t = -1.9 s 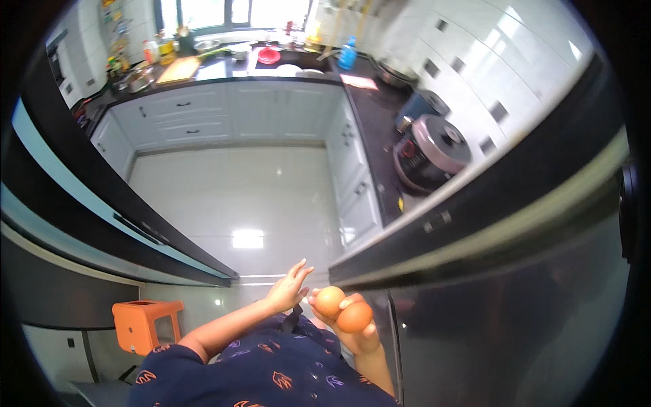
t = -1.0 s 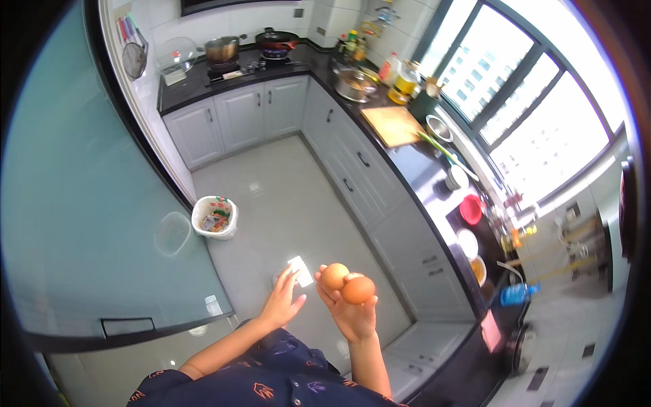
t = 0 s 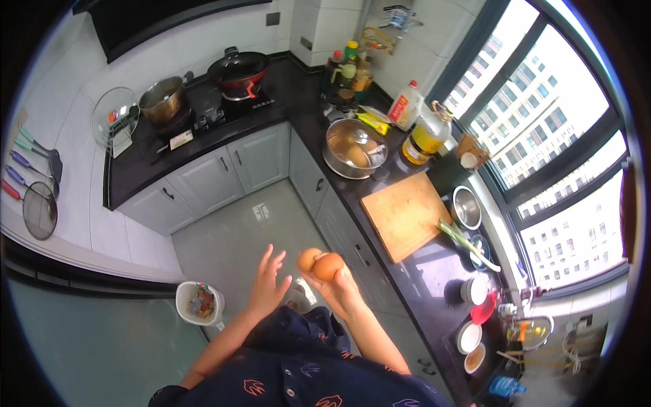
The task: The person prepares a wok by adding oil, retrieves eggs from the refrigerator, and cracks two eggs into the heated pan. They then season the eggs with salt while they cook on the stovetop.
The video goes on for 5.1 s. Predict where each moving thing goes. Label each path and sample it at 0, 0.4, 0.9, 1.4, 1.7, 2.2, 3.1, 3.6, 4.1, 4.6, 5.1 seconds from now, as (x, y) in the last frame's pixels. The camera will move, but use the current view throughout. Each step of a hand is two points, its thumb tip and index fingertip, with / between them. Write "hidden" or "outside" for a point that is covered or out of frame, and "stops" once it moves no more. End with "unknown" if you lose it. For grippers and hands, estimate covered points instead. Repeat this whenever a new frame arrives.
light brown egg: (310, 259) (298, 184) hidden hidden hidden hidden hidden (272, 71) (248, 53) (240, 57) (240, 63)
darker brown egg: (328, 267) (314, 173) (278, 101) (287, 94) (283, 100) (282, 92) stops
left hand: (289, 279)/(281, 254) (278, 207)/(275, 194) (239, 150)/(238, 142) (224, 130)/(222, 126) (236, 120)/(233, 117) (237, 114)/(235, 110) (239, 114)/(238, 111) (245, 68)/(244, 59) (246, 54)/(249, 49) (239, 58)/(241, 54) (238, 63)/(240, 58)
right hand: (341, 270)/(318, 255) (334, 174)/(302, 178) (288, 101)/(286, 107) (284, 102)/(293, 99) (283, 104)/(292, 101) (298, 101)/(295, 96) (293, 126)/(287, 122) (274, 67)/(274, 71) (250, 48)/(248, 55) (241, 54)/(239, 61) (240, 64)/(241, 68)

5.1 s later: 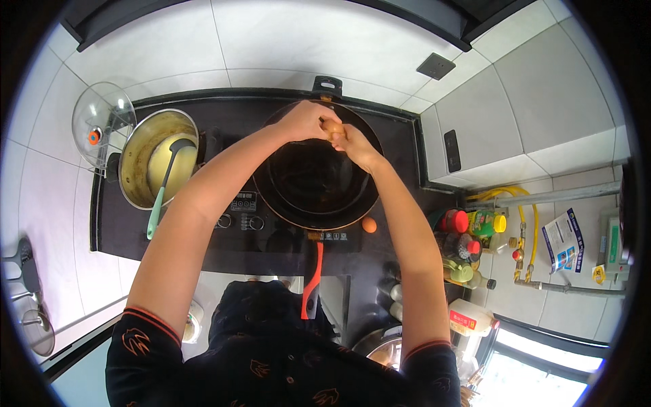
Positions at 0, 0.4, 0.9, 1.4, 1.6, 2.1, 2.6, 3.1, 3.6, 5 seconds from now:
light brown egg: (334, 130) (336, 127) (359, 95) (351, 124) (360, 115) (362, 149) (356, 122) (359, 138) (350, 148) hidden
left hand: (329, 135)/(338, 122) (326, 131)/(341, 122) (350, 104)/(363, 89) (343, 123)/(347, 107) (348, 119)/(359, 108) (340, 125)/(337, 111) (350, 130)/(345, 114) (358, 136)/(344, 116) (282, 164)/(271, 137) (189, 286)/(185, 257)
right hand: (332, 134)/(331, 134) (339, 142)/(345, 132) (363, 114)/(372, 98) (352, 141)/(363, 124) (364, 133)/(379, 117) (355, 156)/(369, 141) (344, 137)/(363, 119) (342, 149)/(362, 134) (334, 154)/(349, 141) (396, 236)/(400, 228)

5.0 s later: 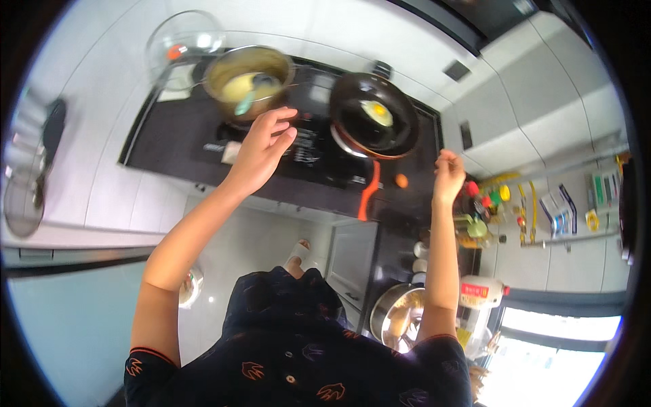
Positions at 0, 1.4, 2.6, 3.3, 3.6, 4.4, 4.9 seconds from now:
darker brown egg: (401, 180) (376, 229) (398, 118) (394, 120) (391, 121) (387, 123) (403, 108)
left hand: (292, 132)/(292, 115) (378, 148)/(376, 136) (395, 126)/(402, 120) (393, 127)/(399, 119) (390, 128)/(398, 119) (384, 129)/(392, 122) (394, 113)/(404, 109)
right hand: (435, 158)/(437, 153) (376, 238)/(371, 228) (402, 118)/(394, 123) (395, 119)/(389, 122) (392, 120)/(387, 124) (389, 131)/(390, 125) (407, 117)/(410, 109)

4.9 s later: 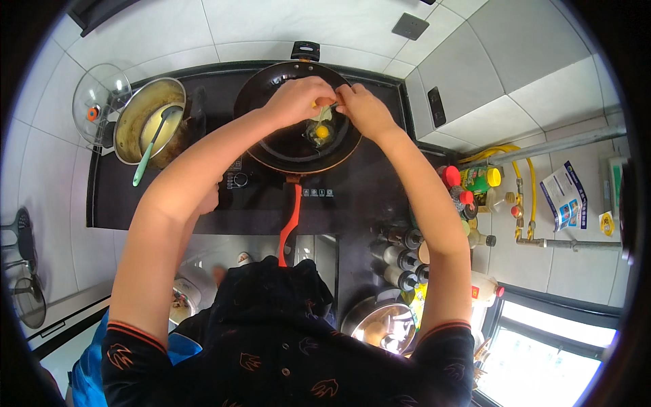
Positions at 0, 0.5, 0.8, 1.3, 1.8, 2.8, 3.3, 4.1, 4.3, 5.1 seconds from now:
left hand: (319, 108)/(332, 99) (322, 104)/(332, 93) (319, 105)/(330, 97) (318, 110)/(329, 101) (317, 114)/(329, 105) (312, 109)/(318, 95) (315, 99)/(310, 92) (330, 112)/(319, 103) (328, 103)/(318, 94) (312, 97)/(306, 89)
right hand: (340, 108)/(342, 97) (342, 103)/(345, 88) (339, 105)/(341, 90) (339, 110)/(341, 94) (338, 114)/(340, 100) (334, 120)/(340, 105) (329, 124)/(342, 110) (327, 117)/(330, 98) (332, 109)/(334, 90) (334, 123)/(335, 108)

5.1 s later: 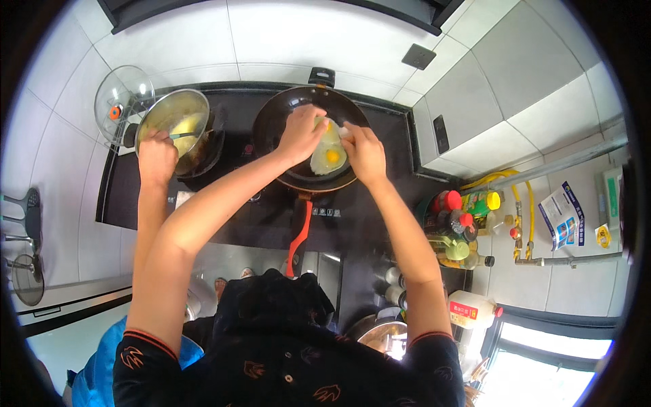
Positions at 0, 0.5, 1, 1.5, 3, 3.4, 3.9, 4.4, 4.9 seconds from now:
darker brown egg: (344, 132) (346, 146) (353, 138) (347, 130) (337, 132) (224, 102) (129, 293) hidden hidden
left hand: (326, 121)/(321, 113) (323, 122)/(317, 107) (333, 128)/(326, 113) (324, 130)/(315, 115) (273, 113)/(269, 102) (129, 141)/(139, 125) (97, 327)/(98, 316) (117, 330)/(119, 321) (162, 229)/(167, 220)
right hand: (344, 146)/(346, 132) (345, 150)/(348, 134) (353, 150)/(357, 132) (344, 144)/(349, 124) (333, 143)/(340, 126) (221, 117)/(225, 89) (131, 302)/(128, 288) (145, 298)/(142, 298) (204, 230)/(202, 227)

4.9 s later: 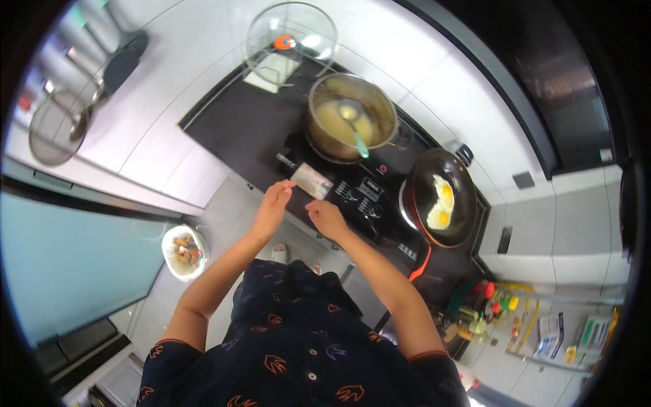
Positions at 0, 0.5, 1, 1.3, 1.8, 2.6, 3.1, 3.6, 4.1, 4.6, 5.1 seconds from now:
glass salt jar with black lid: hidden hidden (426, 342) (426, 342) (426, 342) (425, 338) (433, 325) (464, 316) (476, 301) (480, 305) (488, 300)
left hand: (285, 191)/(291, 185) (295, 203)/(302, 200) (352, 228)/(356, 227) (380, 245)/(384, 242) (427, 325)/(434, 318) (422, 319)/(429, 313) (428, 313)/(435, 306) (461, 292)/(458, 293) (476, 286)/(475, 269) (480, 278)/(480, 272) (494, 290)/(487, 268)
right hand: (311, 213)/(308, 208) (351, 222)/(357, 219) (388, 249)/(392, 244) (418, 296)/(422, 291) (426, 351)/(428, 348) (427, 331)/(442, 334) (430, 326)/(448, 327) (465, 335)/(491, 322) (482, 324)/(489, 321) (485, 329)/(497, 325) (488, 326)/(494, 321)

